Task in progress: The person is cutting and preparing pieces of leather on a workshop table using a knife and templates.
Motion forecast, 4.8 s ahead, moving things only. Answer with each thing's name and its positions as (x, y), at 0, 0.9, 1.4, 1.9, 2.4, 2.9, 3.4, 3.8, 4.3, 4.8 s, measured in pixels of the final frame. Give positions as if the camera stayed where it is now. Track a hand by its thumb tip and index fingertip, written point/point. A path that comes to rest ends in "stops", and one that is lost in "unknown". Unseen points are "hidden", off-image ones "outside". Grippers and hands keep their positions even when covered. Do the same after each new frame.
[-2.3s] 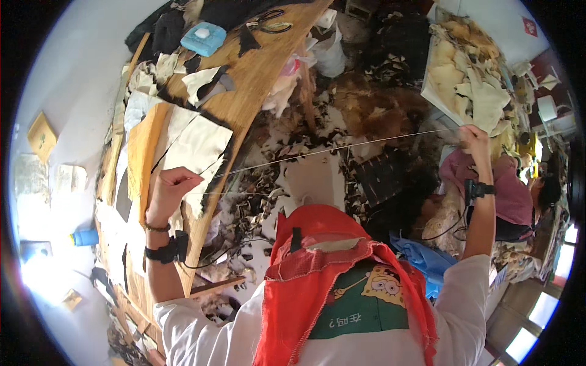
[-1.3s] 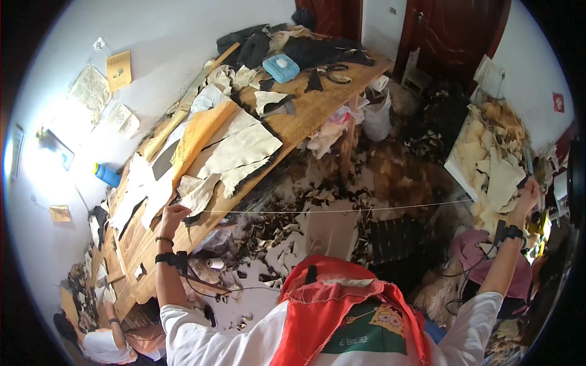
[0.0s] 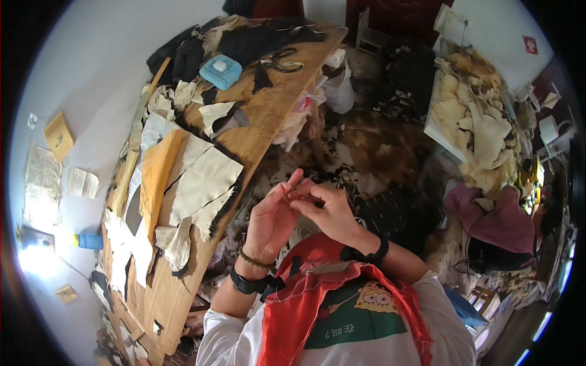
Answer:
long white thread: (293, 194) (332, 215) (337, 217) (330, 222) (329, 223) (329, 233) (329, 257) (339, 241) (382, 234) (394, 205)
left hand: (276, 186)/(288, 188) (317, 206)/(325, 201) (307, 209)/(302, 197) (328, 217)/(332, 223) (326, 227)/(331, 231) (187, 263)/(187, 261) (138, 341)/(141, 342) (147, 322)/(148, 323) (190, 303)/(195, 291) outside
right hand: (295, 204)/(295, 194) (333, 193)/(325, 194) (342, 203)/(337, 205) (334, 211)/(331, 214) (331, 206)/(327, 209) (446, 148)/(440, 146) (496, 83)/(490, 79) (492, 78)/(486, 73) (479, 62)/(472, 56) unknown

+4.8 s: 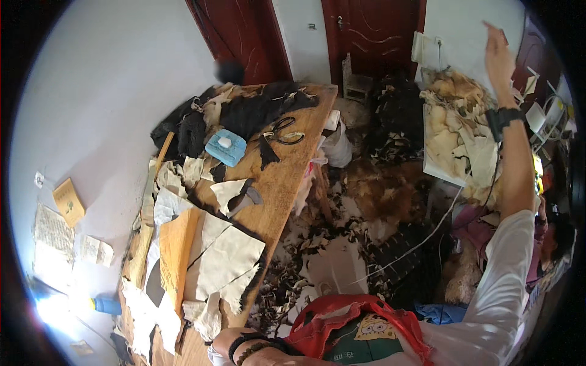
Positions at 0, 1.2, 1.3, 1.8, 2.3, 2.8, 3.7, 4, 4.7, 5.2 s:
large black fur hide with cream underside: (190, 133) (190, 133) (190, 133) (186, 137) (166, 123) (154, 73) (223, 174) (218, 192) (227, 196) (231, 215)
left hand: outside (233, 184)/(239, 183) (236, 178)/(242, 179) (189, 132)/(181, 143) (147, 122)/(149, 119) (107, 81)/(112, 69) (180, 256)/(176, 254) (146, 240)/(141, 241) (197, 290)/(194, 283) (192, 304)/(183, 307)
right hand: (491, 32)/(486, 22) (335, 119)/(337, 120) (338, 118)/(341, 119) (333, 107)/(332, 103) (304, 115)/(303, 112) (225, 106)/(209, 126) (233, 117)/(232, 107) (237, 119)/(240, 116) (295, 104)/(296, 104) (299, 136)/(284, 119)

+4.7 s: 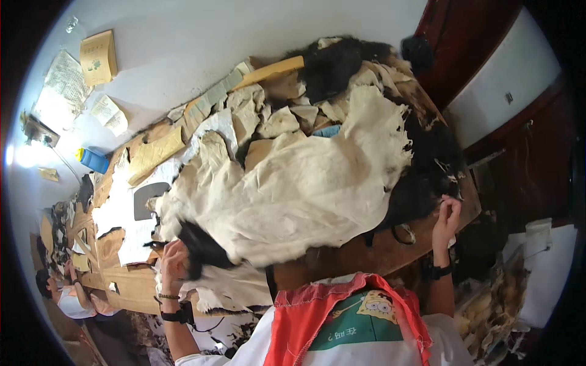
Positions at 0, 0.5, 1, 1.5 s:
large black fur hide with cream underside: (288, 190) (275, 206) (287, 200) (287, 200)
left hand: (180, 260)/(182, 251) (167, 257)/(157, 250) (209, 266)/(196, 261) (193, 274)/(182, 258)
right hand: (442, 201)/(443, 200) (408, 223)/(418, 193) (426, 226)/(425, 223) (419, 219)/(411, 200)

